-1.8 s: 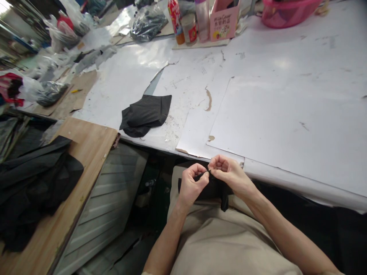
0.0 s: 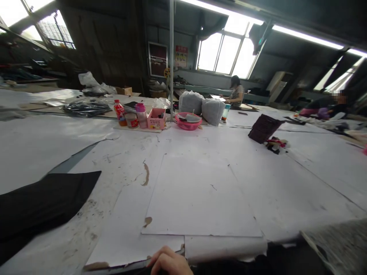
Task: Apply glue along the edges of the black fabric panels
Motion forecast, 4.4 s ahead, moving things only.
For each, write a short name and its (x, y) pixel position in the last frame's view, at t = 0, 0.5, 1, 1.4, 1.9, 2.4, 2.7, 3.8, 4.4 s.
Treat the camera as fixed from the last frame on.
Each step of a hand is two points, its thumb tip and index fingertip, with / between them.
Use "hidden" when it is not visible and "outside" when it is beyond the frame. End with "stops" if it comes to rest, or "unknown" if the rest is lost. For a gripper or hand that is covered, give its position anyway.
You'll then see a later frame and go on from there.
right hand: outside (151, 271)/outside (156, 258)/(160, 271) (155, 259)/(159, 272) (151, 261)/(157, 273) outside outside outside outside

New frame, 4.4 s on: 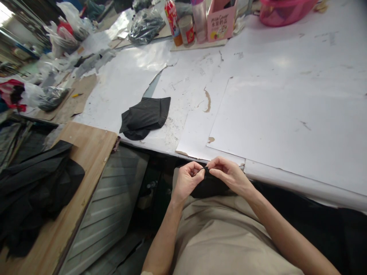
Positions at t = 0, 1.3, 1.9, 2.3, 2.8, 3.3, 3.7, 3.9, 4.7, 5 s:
left hand: (205, 169)/(202, 174) (206, 173)/(204, 177) (203, 170)/(202, 177) (205, 173)/(202, 176) (208, 176)/(204, 177) (210, 177)/(206, 177) (208, 174)/(205, 178) (208, 175)/(205, 178) (194, 181)/(187, 185) (193, 182)/(181, 184)
right hand: (207, 172)/(209, 171) (210, 173)/(209, 170) (207, 188)/(208, 176) (209, 174)/(211, 176) (209, 174)/(211, 176) (212, 172)/(213, 175) (210, 171)/(211, 174) (209, 173)/(210, 174) (212, 171)/(214, 169) (216, 166)/(219, 169)

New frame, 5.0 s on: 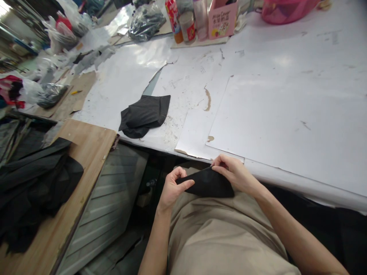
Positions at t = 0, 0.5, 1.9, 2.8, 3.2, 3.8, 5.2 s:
black fabric panel: (206, 183) (196, 179) (194, 183) (195, 185) (196, 186) (196, 187) (193, 183)
left hand: (192, 180)/(180, 183) (186, 181)/(172, 185) (189, 171)/(186, 174) (190, 173)/(191, 172) (191, 173)/(195, 168) (191, 171)/(192, 176) (180, 167)/(178, 176)
right hand: (215, 165)/(218, 168) (212, 161)/(213, 158) (198, 175)/(200, 168) (196, 172)/(201, 175) (197, 172)/(199, 174) (195, 171)/(199, 173) (202, 171)/(208, 176)

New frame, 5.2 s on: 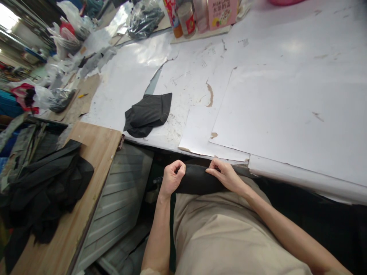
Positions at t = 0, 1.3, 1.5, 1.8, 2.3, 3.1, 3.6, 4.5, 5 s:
black fabric panel: (198, 180) (199, 180) (202, 179) (207, 179) (213, 175) (194, 180) (199, 185) (201, 185) (204, 187)
left hand: (184, 165)/(183, 173) (188, 163)/(184, 171) (187, 163)/(184, 171) (207, 170)/(202, 172) (187, 167)/(185, 167) (191, 176)/(191, 177) (196, 174)/(196, 179) (192, 183)/(184, 181) (197, 192)/(194, 182)
right hand: (206, 168)/(213, 173) (219, 165)/(222, 171) (221, 161)/(225, 170) (209, 161)/(214, 170) (237, 154)/(240, 166) (199, 167)/(202, 174) (197, 172)/(199, 175) (204, 154)/(213, 162) (209, 151)/(215, 159)

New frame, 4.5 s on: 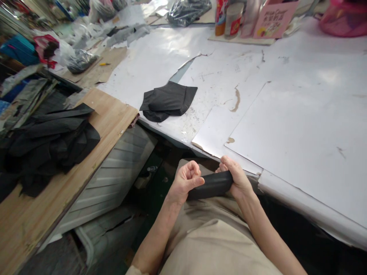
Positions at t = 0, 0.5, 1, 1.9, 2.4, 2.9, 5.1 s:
black fabric panel: (211, 185) (214, 187) (191, 142) (154, 95) (114, 96) (62, 98) hidden
small stack of black fabric panels: (167, 101) (167, 101) (167, 101) (147, 92) (105, 92) (47, 91) (26, 102)
large heap of black fabric panels: (50, 145) (50, 145) (50, 145) (50, 145) (50, 145) (50, 145) (73, 155)
left hand: (206, 180)/(194, 176) (209, 190)/(204, 179) (177, 143)/(181, 140) (148, 95)/(148, 100) unknown
right hand: (221, 156)/(226, 166) (227, 154)/(229, 163) (207, 126)/(206, 127) unknown

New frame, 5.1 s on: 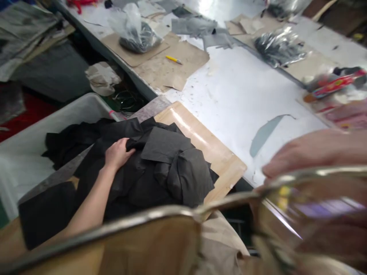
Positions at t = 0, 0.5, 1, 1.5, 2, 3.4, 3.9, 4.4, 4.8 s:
large heap of black fabric panels: (135, 176) (139, 170) (142, 165) (151, 178) (150, 179) (140, 171) (12, 185) (135, 175) (141, 175)
metal-framed eyeglasses: hidden hidden (185, 154) (218, 159) (219, 160) hidden hidden hidden hidden

